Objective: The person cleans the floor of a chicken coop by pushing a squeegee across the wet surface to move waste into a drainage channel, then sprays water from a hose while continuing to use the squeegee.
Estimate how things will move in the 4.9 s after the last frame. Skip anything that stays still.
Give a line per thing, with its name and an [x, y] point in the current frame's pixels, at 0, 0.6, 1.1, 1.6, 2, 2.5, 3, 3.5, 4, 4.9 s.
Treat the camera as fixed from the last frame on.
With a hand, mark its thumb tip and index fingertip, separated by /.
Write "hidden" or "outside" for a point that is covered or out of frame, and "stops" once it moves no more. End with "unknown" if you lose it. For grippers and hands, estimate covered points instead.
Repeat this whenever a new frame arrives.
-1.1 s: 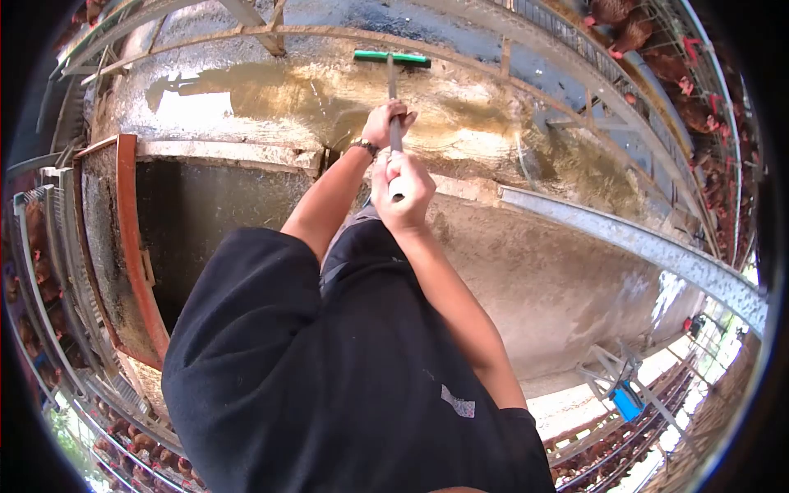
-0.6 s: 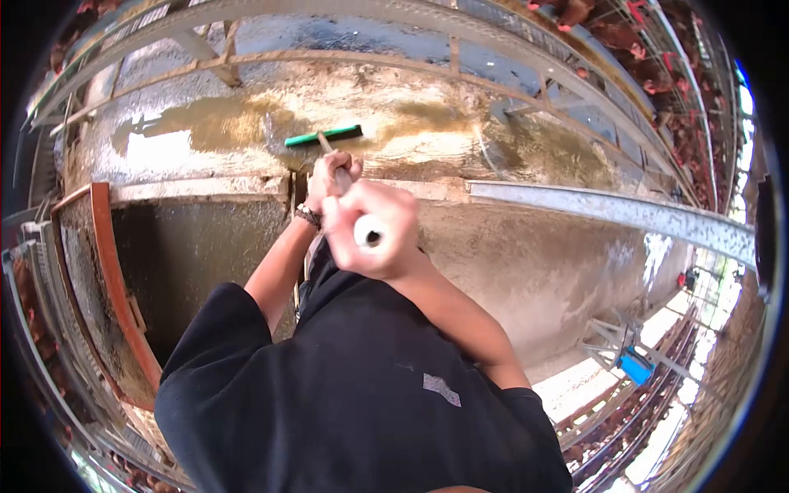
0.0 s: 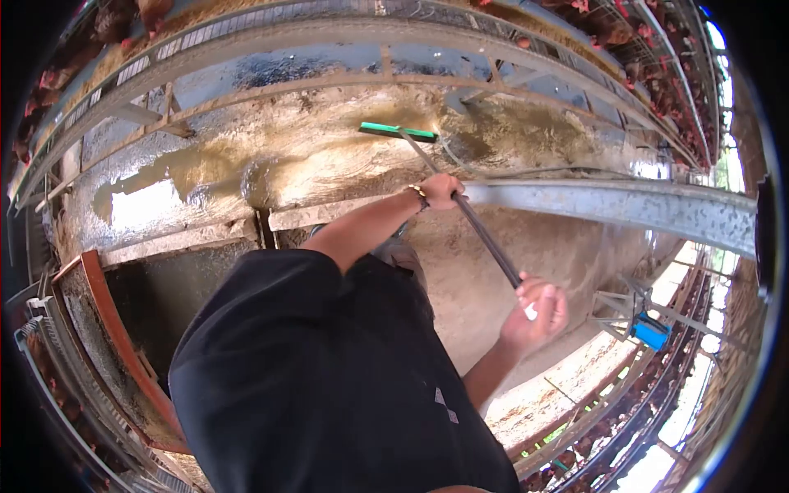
green floor squeegee with long metal handle: [441, 176] [354, 181] [415, 172] [351, 173] [295, 187] [290, 209] [355, 235] [456, 240] [511, 231] [347, 196]
left hand: [466, 200]/[453, 196] [365, 191]/[365, 188] [450, 186]/[445, 186] [380, 180]/[374, 174] [334, 183]/[329, 182] [331, 211]/[327, 210] [395, 247]/[392, 242] [468, 251]/[466, 243] [522, 209]/[512, 224] [398, 346]/[385, 346]
right hand: [554, 287]/[534, 301] [474, 210]/[475, 219] [593, 227]/[583, 231] [483, 200]/[486, 199] [426, 193]/[422, 189] [413, 238]/[410, 233] [453, 290]/[452, 279] [540, 358]/[534, 358] [554, 285]/[549, 287] [500, 175]/[500, 173]

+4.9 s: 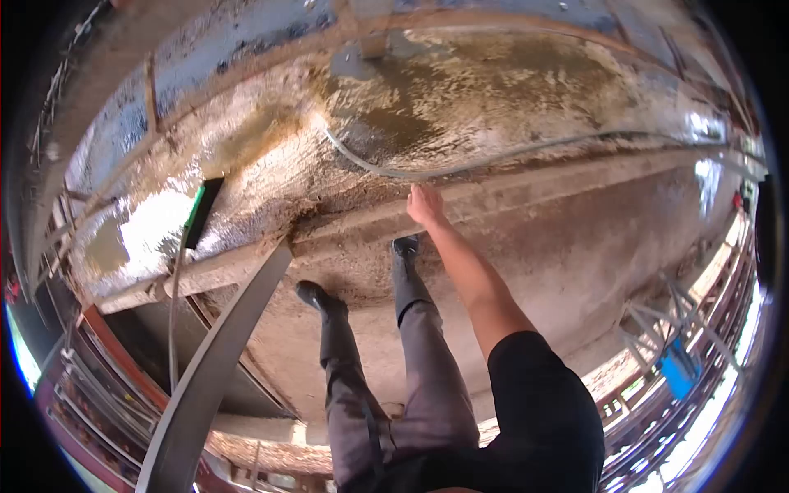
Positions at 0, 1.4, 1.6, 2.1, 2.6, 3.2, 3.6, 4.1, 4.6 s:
green floor squeegee with long metal handle: [175, 290] [198, 315] [201, 319] [186, 402] outside [177, 468] [168, 457] [185, 462] [194, 467]
pale water hose: [401, 175] [393, 154] [442, 162] [589, 316] [502, 450] [452, 319] [271, 364] [157, 371] [112, 367]
left hand: [201, 458]/[197, 452] [263, 454]/[260, 451] [257, 456]/[254, 451] [221, 468]/[214, 458] outside outside outside outside outside
right hand: [411, 196]/[414, 191] [414, 165]/[418, 157] [473, 184]/[480, 182] [595, 335]/[598, 324] [509, 471]/[523, 451] [466, 350]/[481, 341] [430, 334]/[444, 325] [231, 386]/[252, 389] [110, 384]/[114, 381]

